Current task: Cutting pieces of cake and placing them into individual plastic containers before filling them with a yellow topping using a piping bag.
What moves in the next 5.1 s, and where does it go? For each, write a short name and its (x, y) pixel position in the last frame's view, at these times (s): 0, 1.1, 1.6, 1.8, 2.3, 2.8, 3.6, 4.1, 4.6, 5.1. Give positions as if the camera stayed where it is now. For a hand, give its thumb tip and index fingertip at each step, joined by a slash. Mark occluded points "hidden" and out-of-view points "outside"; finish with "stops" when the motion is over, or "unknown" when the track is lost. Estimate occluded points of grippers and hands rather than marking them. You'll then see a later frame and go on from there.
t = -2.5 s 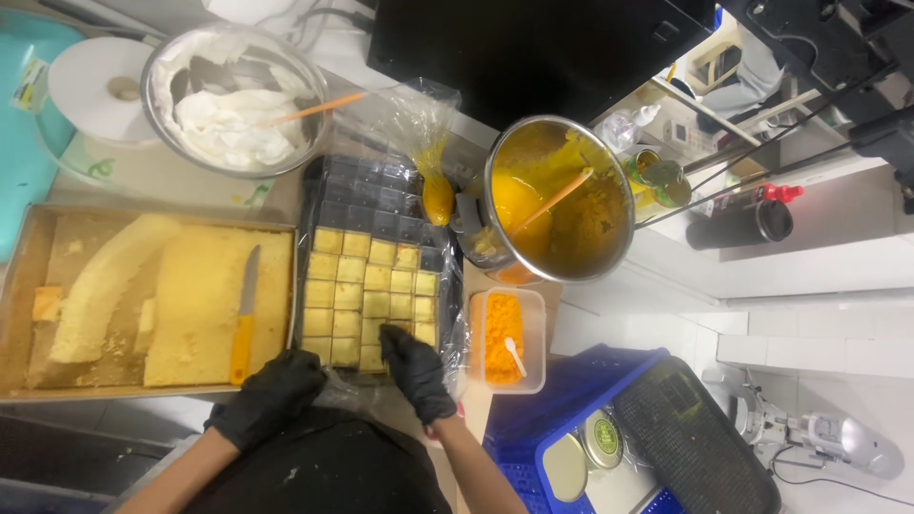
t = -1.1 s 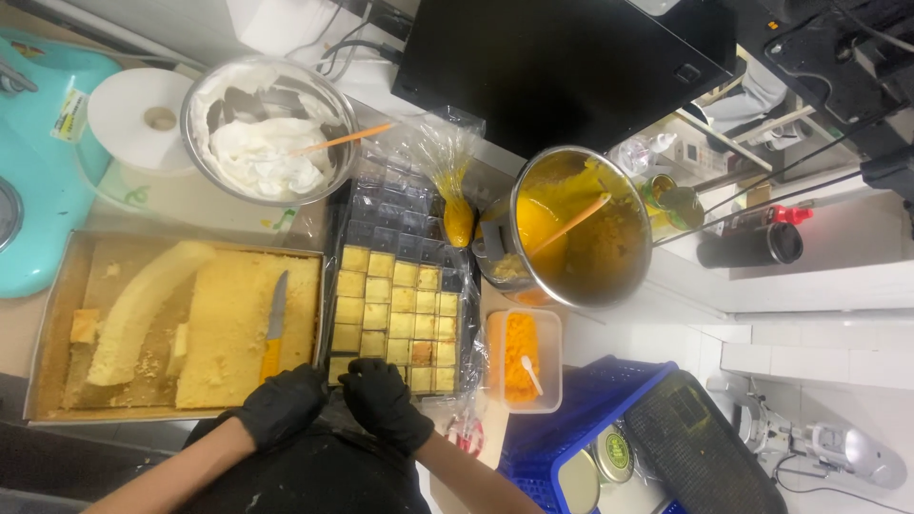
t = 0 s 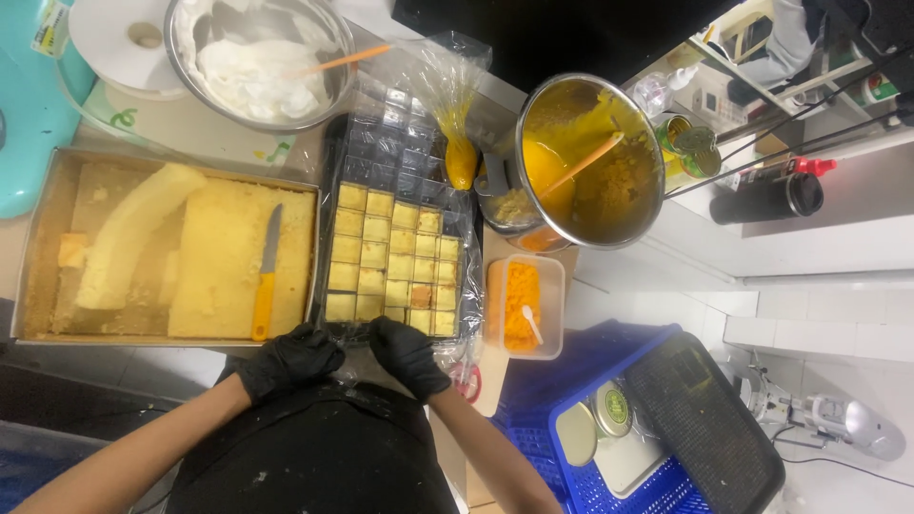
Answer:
black plastic-lined tray: (400, 231) (397, 238) (404, 233) (405, 236) (385, 243) (397, 242) stops
left hand: (328, 362)/(333, 356) (393, 328)/(399, 313) (357, 177)/(357, 161) (406, 276)/(414, 254) (397, 388)/(412, 358) (411, 376)/(433, 346) (377, 248)/(376, 227) (392, 139)/(374, 135) (399, 141)/(381, 95) (373, 226)/(385, 205)
right hand: (374, 333)/(375, 331) (448, 238)/(443, 243) (412, 349)/(413, 347) (423, 376)/(419, 361) (435, 402)/(445, 352) (439, 395)/(452, 384) (441, 380)/(445, 374) (431, 194)/(436, 187) (430, 163)/(451, 140) (415, 197)/(422, 183)

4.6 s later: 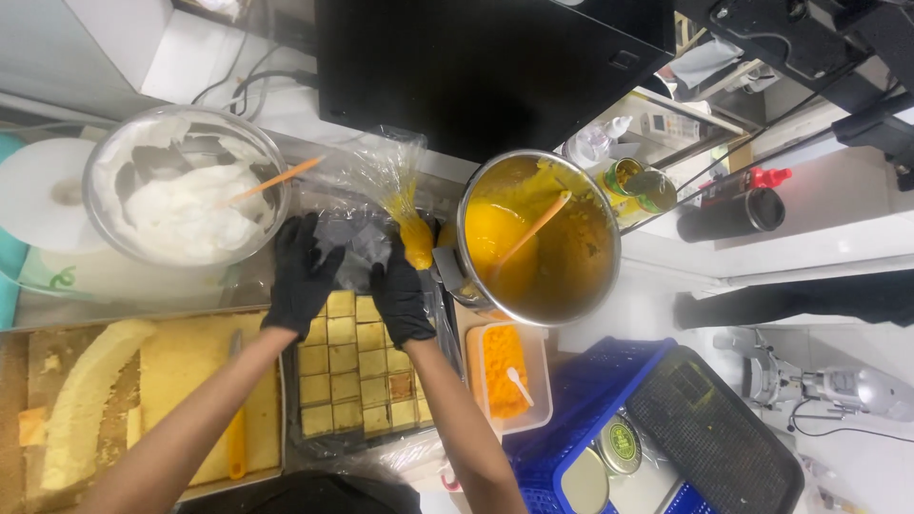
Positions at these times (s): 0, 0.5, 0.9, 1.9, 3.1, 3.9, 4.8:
piping bag of yellow topping: (410, 223) (410, 223) (417, 227) (608, 397) (495, 396) (529, 454) outside
clear square cake cup: (314, 331) hidden hidden (315, 349) (330, 445) outside outside
left hand: (342, 252)/(313, 213) (334, 338)/(341, 314) (362, 311)/(364, 279) (305, 368)/(293, 348) (315, 473)/(318, 433) outside/(353, 498) outside/(364, 500)
right hand: (380, 263)/(397, 233) (372, 299)/(377, 281) (404, 249)/(402, 238) (642, 396)/(595, 363) (504, 388)/(494, 423) (519, 480)/outside outside

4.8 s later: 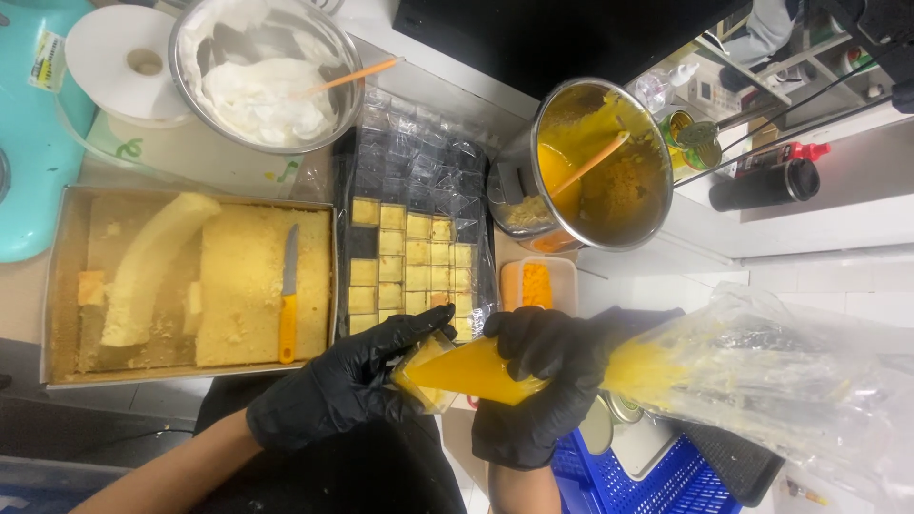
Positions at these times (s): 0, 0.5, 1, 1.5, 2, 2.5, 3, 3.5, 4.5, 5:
piping bag of yellow topping: (571, 366) (563, 363) (570, 358) (557, 349) (544, 349) (556, 324) (568, 327) (583, 324) (582, 327) (557, 316)
clear square cake cup: (426, 374) (422, 361) (421, 343) (421, 331) (417, 324) (407, 305) (375, 256) (372, 238) (382, 238) (382, 238)
clear square cake cup: (363, 271) (363, 271) (363, 271) (363, 271) (363, 271) (363, 271) (363, 271) (363, 271) (365, 273) (390, 270)
left hand: (421, 413)/(446, 310) (428, 415)/(443, 310) (425, 399)/(432, 290) (425, 380)/(427, 286) (420, 371)/(425, 288) (414, 340)/(418, 272) (381, 279)/(372, 238) (349, 255)/(366, 225) (350, 283)/(346, 269) (377, 275)/(382, 264)
right hand: (600, 323)/(554, 362) (582, 322)/(539, 334) (582, 314)/(545, 327) (567, 312)/(532, 344) (565, 313)/(519, 342) (566, 291)/(543, 312) (582, 319)/(572, 291) (601, 311)/(583, 280) (603, 317)/(576, 278) (589, 300)/(558, 307)

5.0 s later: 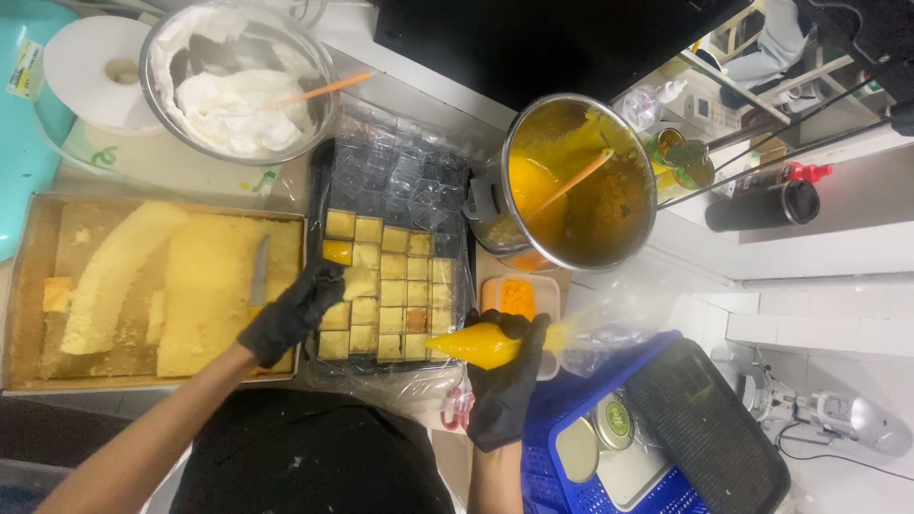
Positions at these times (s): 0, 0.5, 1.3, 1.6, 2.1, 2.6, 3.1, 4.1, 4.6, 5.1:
piping bag of yellow topping: (511, 341) (527, 354) (508, 362) (506, 363) (499, 360) (513, 351) (561, 360) (530, 362) (513, 361) (513, 372)
clear square cake cup: (357, 283) (411, 342) (405, 341) (403, 337) (402, 332) (393, 327) (339, 275) stops
clear square cake cup: (336, 316) (336, 316) (336, 316) (336, 316) (336, 316) (336, 316) (336, 316) (334, 310) (356, 315) (404, 355)
left hand: (340, 288)/(348, 277) (402, 375)/(415, 311) (399, 373)/(407, 310) (403, 371)/(402, 304) (402, 370)/(401, 302) (401, 364)/(389, 295) (337, 300)/(340, 255) (323, 321)/(319, 307) (342, 330)/(350, 294) (392, 390)/(393, 329)
right hand: (545, 326)/(513, 332) (533, 324)/(514, 354) (514, 328)/(474, 364) (509, 326)/(467, 358) (485, 324)/(473, 335) (529, 316)/(486, 347) (592, 352)/(572, 324) (568, 347)/(523, 346) (565, 335)/(522, 348) (540, 340)/(495, 393)

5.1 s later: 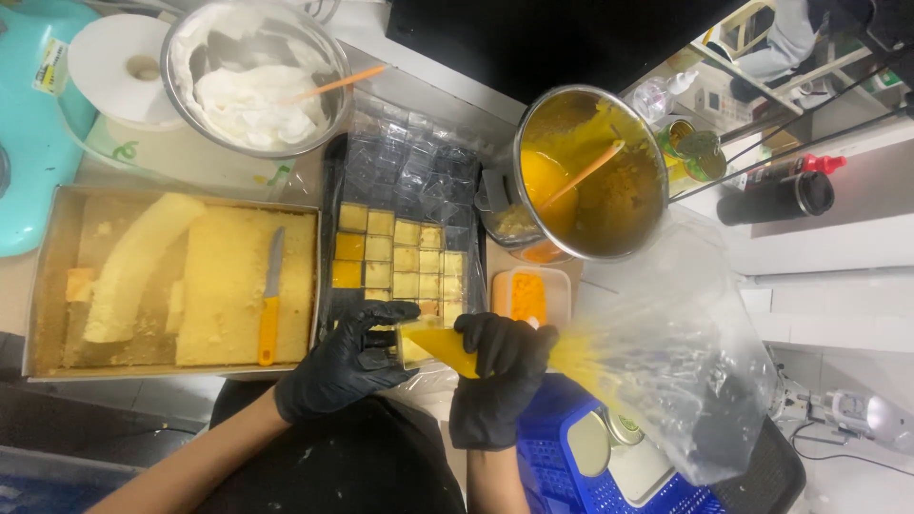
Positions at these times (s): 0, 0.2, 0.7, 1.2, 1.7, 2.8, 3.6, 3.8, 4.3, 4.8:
piping bag of yellow topping: (526, 354) (518, 363) (528, 358) (516, 359) (510, 358) (550, 364) (545, 365) (540, 363) (522, 350) (504, 356)
clear square cake cup: (417, 343) (416, 343) (414, 338) (411, 333) (405, 332) (353, 296) stops
clear square cake cup: (348, 334) (348, 334) (348, 334) (348, 334) (348, 334) (348, 334) (348, 333) (350, 333) (362, 334) (411, 337)
left hand: (405, 376)/(406, 316) (407, 379)/(406, 316) (405, 376)/(396, 302) (409, 366)/(400, 308) (399, 361)/(405, 311) (349, 313)/(354, 290) (347, 335)/(346, 312) (329, 349)/(338, 335) (353, 347)/(340, 314) (411, 367)/(398, 285)
right hand: (551, 323)/(507, 375) (541, 340)/(491, 381) (538, 324)/(492, 366) (522, 335)/(479, 374) (499, 337)/(477, 357) (582, 357)/(560, 339) (578, 360)/(548, 344) (567, 349)/(551, 343) (560, 326)/(537, 336) (522, 328)/(483, 372)

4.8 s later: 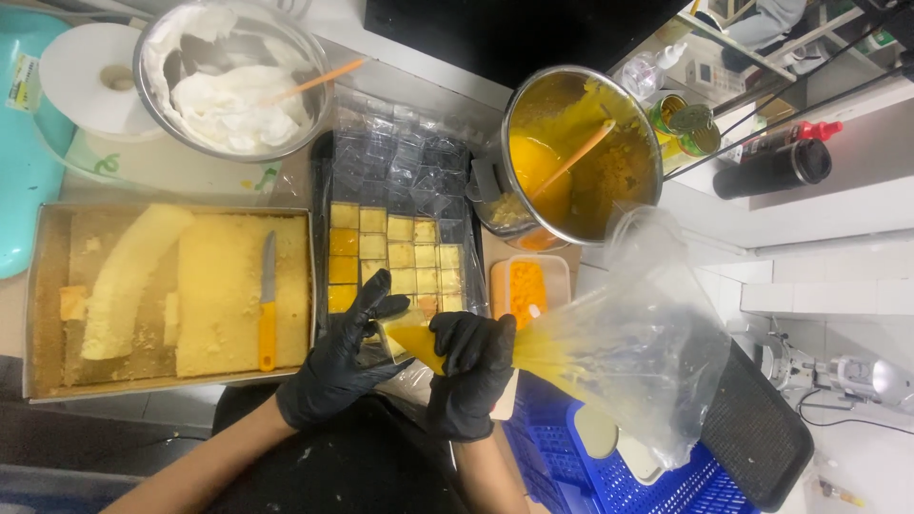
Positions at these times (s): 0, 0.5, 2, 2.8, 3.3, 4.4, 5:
piping bag of yellow topping: (497, 348) (490, 352) (537, 352) (543, 354) (554, 361) (544, 358) (552, 358)
clear square cake cup: (403, 336) (398, 336) (336, 328) stops
clear square cake cup: (344, 216) (344, 216) (344, 216) (343, 214) (342, 215) hidden (360, 205)
left hand: (406, 365)/(385, 284) (398, 366)/(392, 302) (342, 349)/(336, 312) (325, 238)/(335, 220) (332, 218)/(335, 200) (338, 213)/(329, 215) (348, 206)/(345, 210)
right hand: (513, 320)/(476, 366) (499, 323)/(459, 356) (573, 334)/(583, 298) (561, 335)/(547, 364) (570, 341)/(552, 365) (571, 337)/(543, 365) (580, 339)/(553, 364)

